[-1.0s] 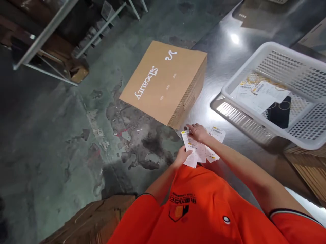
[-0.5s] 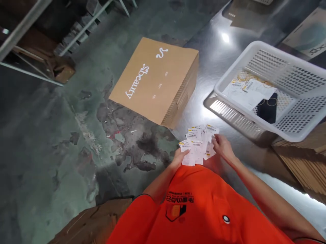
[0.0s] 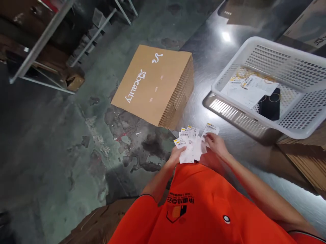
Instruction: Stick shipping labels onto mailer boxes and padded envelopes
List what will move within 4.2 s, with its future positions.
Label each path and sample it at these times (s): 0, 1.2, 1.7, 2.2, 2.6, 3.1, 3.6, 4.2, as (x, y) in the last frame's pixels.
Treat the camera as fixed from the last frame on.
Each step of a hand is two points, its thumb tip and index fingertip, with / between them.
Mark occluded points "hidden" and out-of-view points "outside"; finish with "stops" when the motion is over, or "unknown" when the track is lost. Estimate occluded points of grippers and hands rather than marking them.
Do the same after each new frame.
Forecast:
bunch of white shipping labels: (193, 145) (205, 142) (197, 140) (204, 143) (206, 145) (204, 139) (211, 141) (213, 148)
left hand: (188, 148)/(185, 144) (200, 140)/(201, 141) (196, 141)/(194, 139) (204, 146)/(201, 142) (203, 145)/(203, 140) (203, 143)/(202, 137) (211, 144)/(210, 137) (209, 138)/(209, 137)

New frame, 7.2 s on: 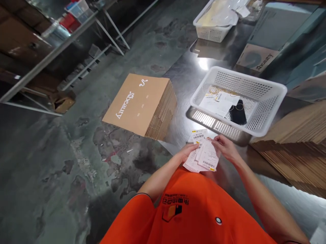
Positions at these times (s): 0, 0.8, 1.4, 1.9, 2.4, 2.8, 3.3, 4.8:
bunch of white shipping labels: (202, 152) (201, 147) (204, 150) (200, 148) (199, 147) (202, 146) (195, 145) (196, 156)
left hand: (201, 145)/(202, 146) (202, 147)/(200, 144) (204, 150)/(203, 147) (198, 144)/(197, 141) (191, 139)/(190, 137) (191, 140)/(195, 138) (186, 136)/(187, 135) (196, 146)/(200, 146)
right hand: (211, 141)/(215, 143) (210, 137)/(211, 136) (218, 134)/(217, 138) (211, 151)/(217, 156) (220, 158)/(226, 163) (217, 154)/(221, 158) (216, 159)/(221, 163) (197, 139)/(197, 128)

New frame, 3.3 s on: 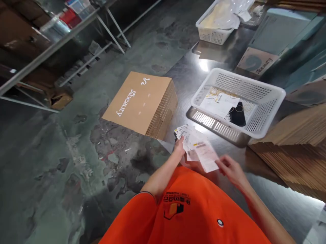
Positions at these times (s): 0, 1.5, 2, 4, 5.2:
bunch of white shipping labels: (195, 144) (195, 155) (192, 155) (192, 149) (189, 146)
left hand: (185, 135)/(186, 135) (196, 145)/(200, 146) (190, 145)/(192, 143) unknown
right hand: (215, 158)/(220, 163) (198, 139)/(197, 128) (201, 145)/(202, 146) (201, 135)/(202, 133) (208, 138)/(208, 145)

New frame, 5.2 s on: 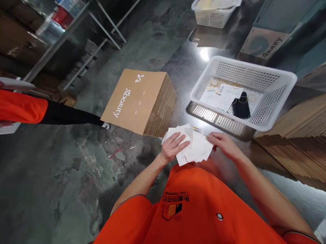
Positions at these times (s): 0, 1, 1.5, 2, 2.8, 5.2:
bunch of white shipping labels: (190, 144) (199, 146) (201, 146) (202, 150) (205, 153) (210, 148)
left hand: (185, 147)/(186, 142) (194, 138)/(197, 138) (195, 135)/(198, 136) unknown
right hand: (209, 135)/(209, 142) (213, 120)/(212, 124) (233, 113)/(233, 117) (205, 129)/(204, 129) (208, 117)/(199, 133) (230, 120)/(220, 133)

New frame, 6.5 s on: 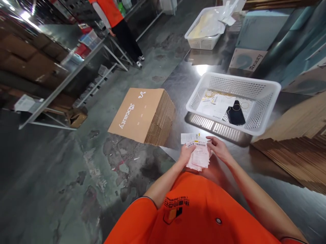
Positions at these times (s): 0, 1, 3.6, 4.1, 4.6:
bunch of white shipping labels: (199, 154) (203, 158) (202, 160) (204, 151) (208, 160)
left hand: (197, 146)/(195, 142) (188, 140)/(189, 138) unknown
right hand: (207, 143)/(205, 138) (207, 156)/(208, 157) (228, 154)/(228, 152) unknown

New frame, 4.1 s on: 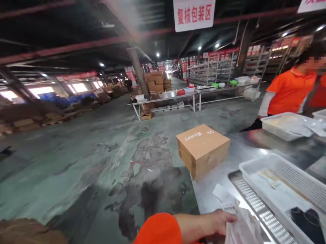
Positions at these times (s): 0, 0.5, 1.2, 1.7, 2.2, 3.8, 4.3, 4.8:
bunch of white shipping labels: (241, 228) outside outside outside outside outside outside outside
left hand: (239, 222)/(241, 220) (235, 221)/(234, 215) (241, 231)/(244, 228) (247, 241)/(246, 234) outside outside outside (230, 236)/(230, 237)

